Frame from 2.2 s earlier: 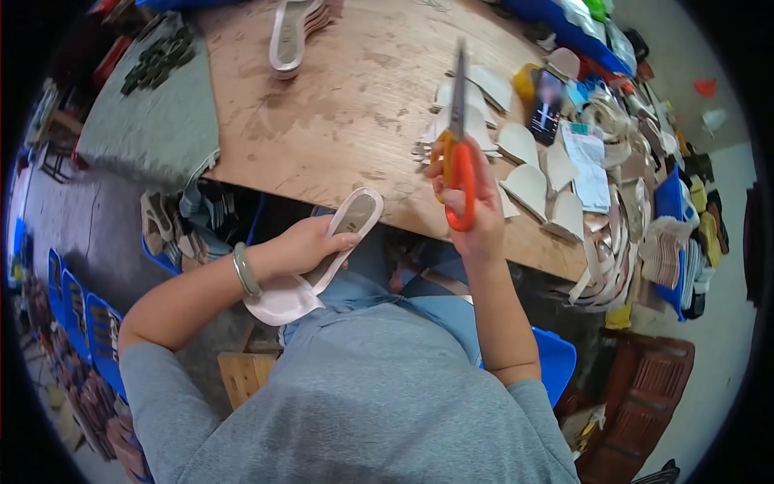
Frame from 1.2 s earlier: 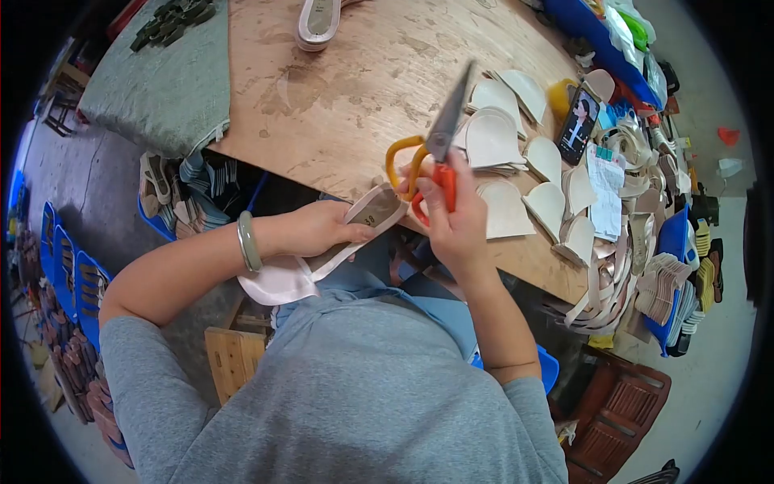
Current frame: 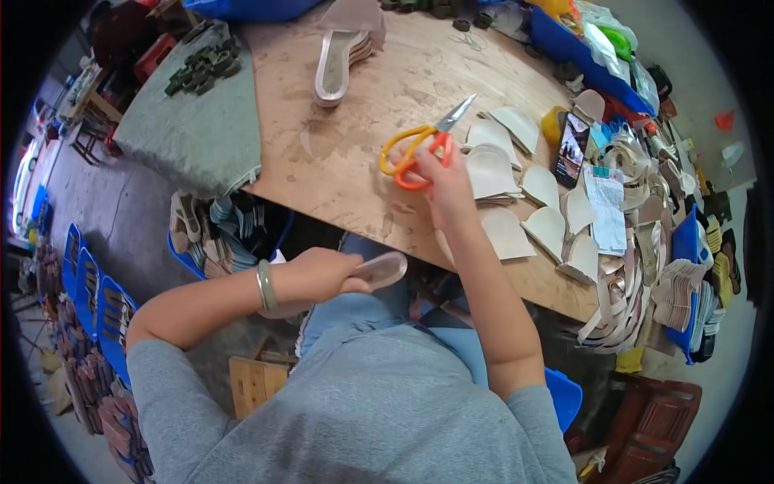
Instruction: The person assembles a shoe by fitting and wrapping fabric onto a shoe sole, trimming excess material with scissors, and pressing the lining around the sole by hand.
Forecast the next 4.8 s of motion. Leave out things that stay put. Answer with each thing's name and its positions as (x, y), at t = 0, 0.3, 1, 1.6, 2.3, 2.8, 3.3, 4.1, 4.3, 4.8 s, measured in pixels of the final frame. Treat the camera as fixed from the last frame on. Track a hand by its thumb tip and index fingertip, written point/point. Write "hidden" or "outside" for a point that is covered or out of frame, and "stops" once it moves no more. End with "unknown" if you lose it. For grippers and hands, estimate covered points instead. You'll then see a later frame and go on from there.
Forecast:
orange and yellow scissors: (429, 138) (398, 122) stops
pink-edged insole with pink toe cover: (351, 277) (347, 263) (459, 93) (348, 28) (340, 44) stops
left hand: (368, 288)/(348, 280) (350, 279)/(339, 260) (464, 165)/(455, 96) (355, 53)/(358, 41) outside/(647, 461) unknown
right hand: (421, 150)/(426, 132) (397, 271)/(392, 243) (445, 248)/(451, 214) (485, 311)/(484, 303) (486, 339)/(486, 329) (476, 338)/(478, 329) (520, 357)/(519, 343) (518, 373)/(522, 366) (510, 371)/(512, 360) (653, 277)/(667, 264)

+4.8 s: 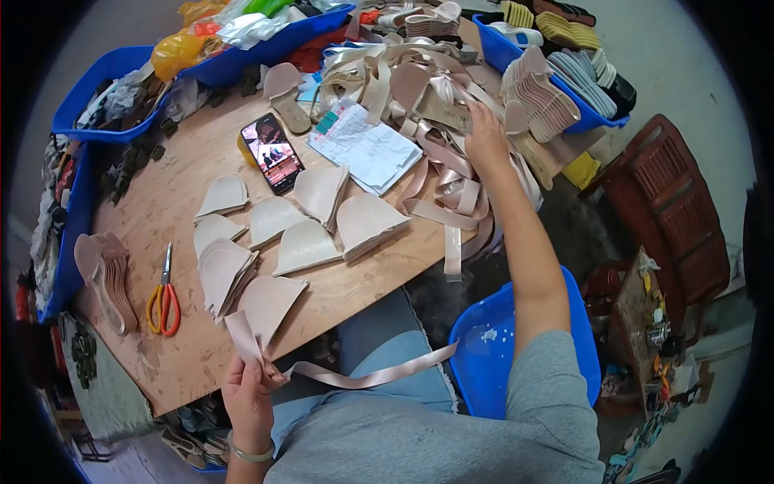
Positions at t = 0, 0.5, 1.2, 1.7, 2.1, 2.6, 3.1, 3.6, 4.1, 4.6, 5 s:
numbered tan insole with pink toe cover: (435, 100) (438, 78) (219, 375) (286, 420) (224, 356) (227, 340) (226, 339) (229, 340) (222, 341) (221, 339) (242, 331)
shiny pink fabric strip: (341, 380) (322, 385) (233, 373) (244, 395) (260, 417) (287, 397) (294, 391) (292, 396) (284, 405) (284, 406) (283, 415)
left hand: (249, 359)/(250, 334) (254, 370)/(245, 335) (179, 387)/(177, 344) (262, 434)/(259, 400) (168, 356)/(187, 337) (169, 341)/(189, 324) (168, 339)/(191, 321) (172, 340)/(194, 322) (167, 349)/(180, 329) (170, 350)/(178, 331) (201, 355)/(189, 338)
right hand: (474, 128)/(470, 101) (470, 112)/(459, 81) (274, 393)/(248, 365) (222, 370)/(211, 363) (223, 332)/(211, 316) (265, 358)/(258, 349) (280, 370)/(272, 361) (268, 366)/(263, 362) (270, 378)/(262, 374) (268, 373)/(262, 373) (263, 380)/(266, 379)

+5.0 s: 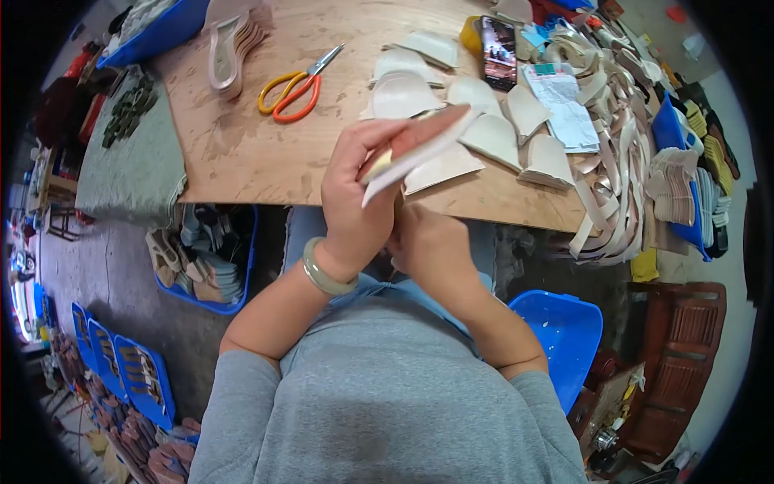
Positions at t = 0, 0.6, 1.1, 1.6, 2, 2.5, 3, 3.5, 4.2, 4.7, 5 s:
numbered tan insole with pink toe cover: (403, 163) (342, 140) (348, 149) (366, 163) (396, 178) (397, 159) (378, 177) (401, 184) (405, 208) (410, 202) (407, 188)
shiny pink fabric strip: (393, 273) (427, 271) (419, 272) (431, 268) (438, 267) (432, 253) (427, 242) (437, 240) (440, 248) (438, 267) (460, 275)
left hand: (397, 144)/(393, 119) (307, 91)/(331, 90) (315, 95)/(343, 98) (340, 109)/(373, 117) (398, 141)/(407, 140) (393, 132)/(394, 109) (375, 130)/(385, 128) (391, 147)/(401, 137) (401, 181)/(407, 158) (410, 162)/(411, 141) (377, 162)/(404, 148)
right hand: (401, 224)/(408, 224) (439, 257)/(426, 251) (422, 241)/(421, 239) (444, 225)/(435, 219) (441, 155)/(434, 153) (414, 122)/(401, 121) (459, 150)/(456, 121) (450, 153)/(445, 142) (445, 175)/(444, 173) (437, 177)/(435, 155) (432, 160)/(426, 137)

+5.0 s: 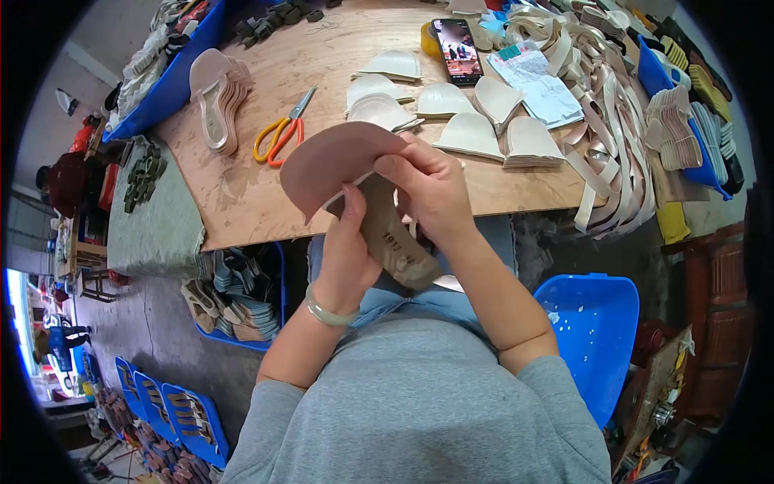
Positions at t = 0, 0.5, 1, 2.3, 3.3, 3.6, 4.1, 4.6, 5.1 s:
numbered tan insole with pink toe cover: (373, 201) (320, 215) (313, 201) (329, 206) (277, 246) (266, 249) (262, 255) (330, 225) (337, 212)
shiny pink fabric strip: (433, 269) (400, 248) (415, 275) (367, 241) (360, 264) (349, 275) (338, 282) (376, 282) (390, 288)
left hand: (342, 185)/(370, 166) (271, 194)/(349, 150) (267, 181)/(323, 166) (301, 199)/(342, 192) (228, 242)/(288, 193) (208, 254)/(267, 197) (210, 272)/(266, 221) (299, 202)/(345, 189) (317, 192)/(362, 190)
right hand: (382, 171)/(373, 153) (372, 198)/(362, 189) (358, 208)/(349, 196) (368, 244)/(360, 228) (388, 258)/(377, 240) (373, 289)/(362, 278) (357, 294)/(350, 281) (372, 213)/(364, 205) (370, 190)/(358, 184)

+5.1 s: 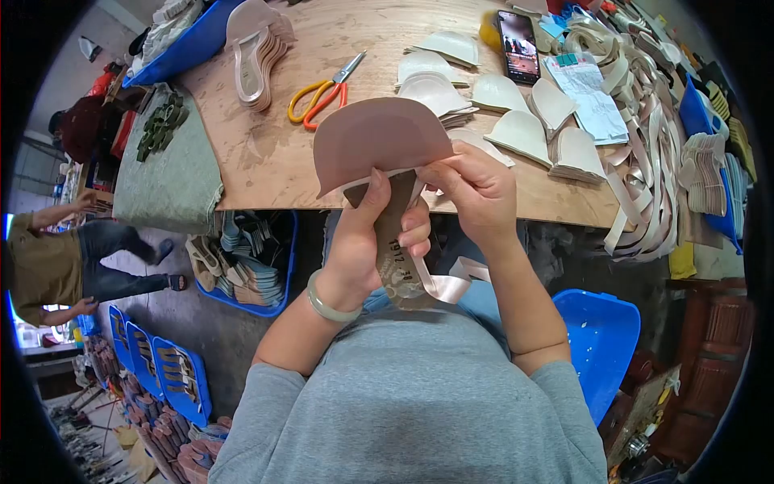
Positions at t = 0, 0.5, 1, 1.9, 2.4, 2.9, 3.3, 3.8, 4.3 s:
numbered tan insole with pink toe cover: (392, 194) (401, 196) (419, 215) (434, 212) (439, 206) (425, 182) (386, 156) (365, 154) (339, 149)
shiny pink fabric strip: (438, 286) (449, 294) (451, 273) (452, 300) (456, 304) (461, 265) (457, 243) (434, 224) (439, 234)
left hand: (375, 168)/(424, 174) (372, 161)/(432, 182) (407, 180)/(436, 183) (428, 176)/(447, 209) (438, 179)/(454, 211) (442, 192)/(445, 200) (397, 163)/(406, 172) (397, 172)/(411, 178) (365, 168)/(396, 178)
right hand: (431, 176)/(418, 167) (441, 184)/(431, 183) (436, 209)/(437, 210) (456, 209)/(455, 208) (466, 192)/(467, 198) (452, 170)/(446, 171) (446, 220)/(444, 219) (441, 231)/(430, 224) (453, 249)/(445, 234)

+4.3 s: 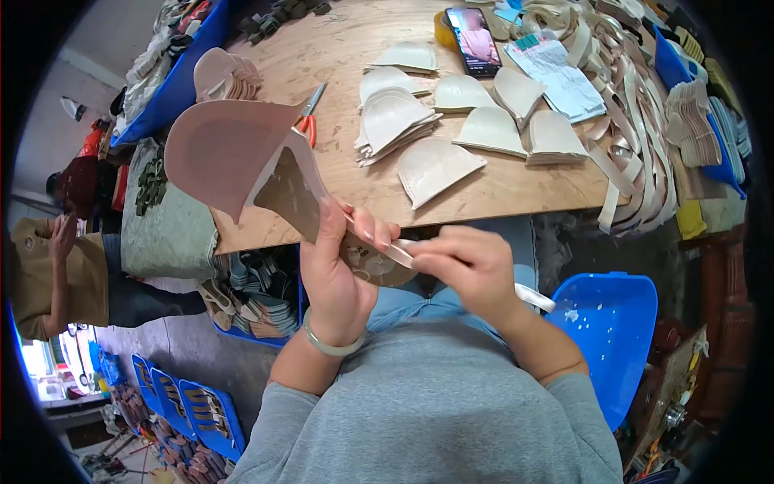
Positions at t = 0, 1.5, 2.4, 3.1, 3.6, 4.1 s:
numbered tan insole with pink toe cover: (290, 191) (387, 298) (393, 264) (386, 248) (397, 255) (369, 286)
shiny pink fabric strip: (402, 252) (436, 262) (427, 194) (364, 175) (341, 177) (303, 231)
left hand: (318, 203)/(348, 207) (415, 320)/(400, 305) (417, 224)/(433, 191) (343, 196)/(384, 160) (374, 203)/(398, 197) (322, 260)/(342, 240)
right hand: (421, 263)/(410, 250) (465, 232)/(464, 208) (452, 183)/(450, 158) (411, 231)/(399, 207) (412, 237)/(403, 219) (418, 277)/(410, 266)

